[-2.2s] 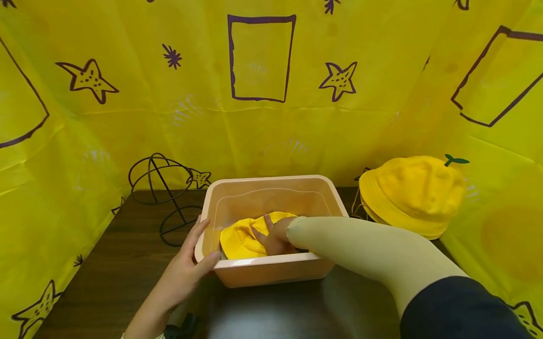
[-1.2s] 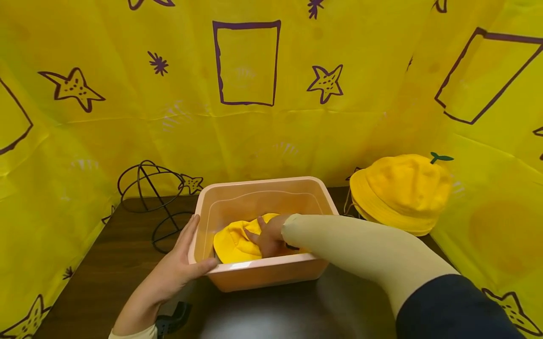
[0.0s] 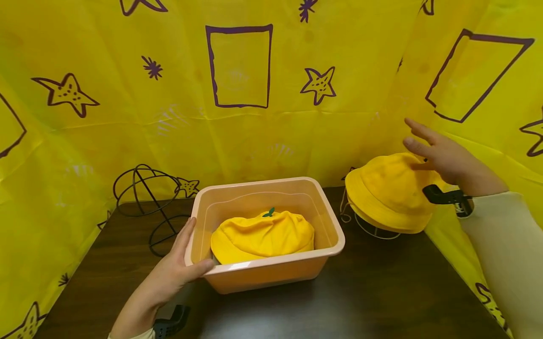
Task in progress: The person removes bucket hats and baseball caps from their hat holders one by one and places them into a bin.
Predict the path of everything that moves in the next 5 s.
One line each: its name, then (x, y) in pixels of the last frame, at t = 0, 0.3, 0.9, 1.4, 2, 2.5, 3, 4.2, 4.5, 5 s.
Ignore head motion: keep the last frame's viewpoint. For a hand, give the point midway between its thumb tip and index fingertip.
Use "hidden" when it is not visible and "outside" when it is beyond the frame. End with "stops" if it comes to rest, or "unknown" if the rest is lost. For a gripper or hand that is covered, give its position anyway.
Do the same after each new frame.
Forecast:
yellow bucket hat with green sprout: (394, 188) (394, 188) (395, 189) (397, 187) (410, 154) (406, 133) (378, 120) (255, 179) (272, 206) (264, 220)
right hand: (405, 129) (414, 143) (411, 164) (418, 158) (446, 119) (446, 93) (420, 78) (291, 140) (293, 169) (274, 192)

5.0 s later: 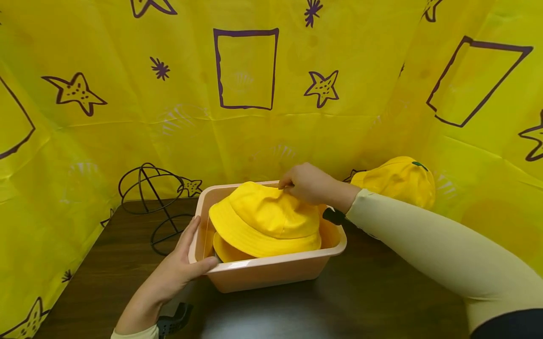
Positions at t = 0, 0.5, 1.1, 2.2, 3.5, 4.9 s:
yellow bucket hat with green sprout: (268, 219) (257, 231) (255, 231) (250, 234) (253, 233) (267, 230)
right hand: (277, 192) (247, 226) (250, 240) (247, 246) (272, 241) (402, 141)

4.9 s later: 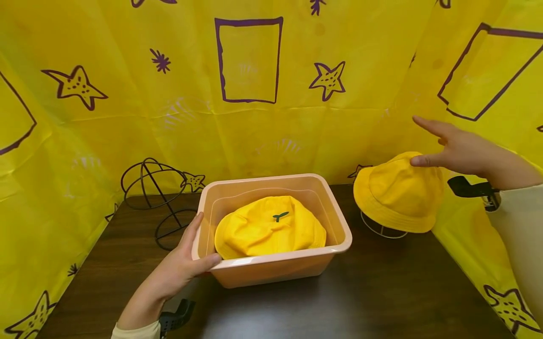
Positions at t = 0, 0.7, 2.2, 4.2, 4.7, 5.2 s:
right hand: (411, 137) (412, 165) (420, 154) unknown

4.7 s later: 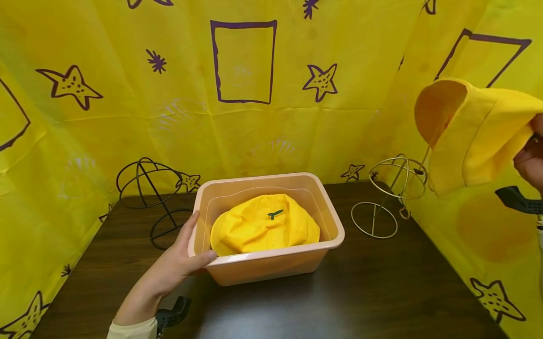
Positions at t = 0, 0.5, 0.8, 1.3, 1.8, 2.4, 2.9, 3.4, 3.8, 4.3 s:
yellow bucket hat with green sprout: hidden hidden (300, 130) (279, 205) (267, 212) (258, 216) (253, 225) (247, 228) stops

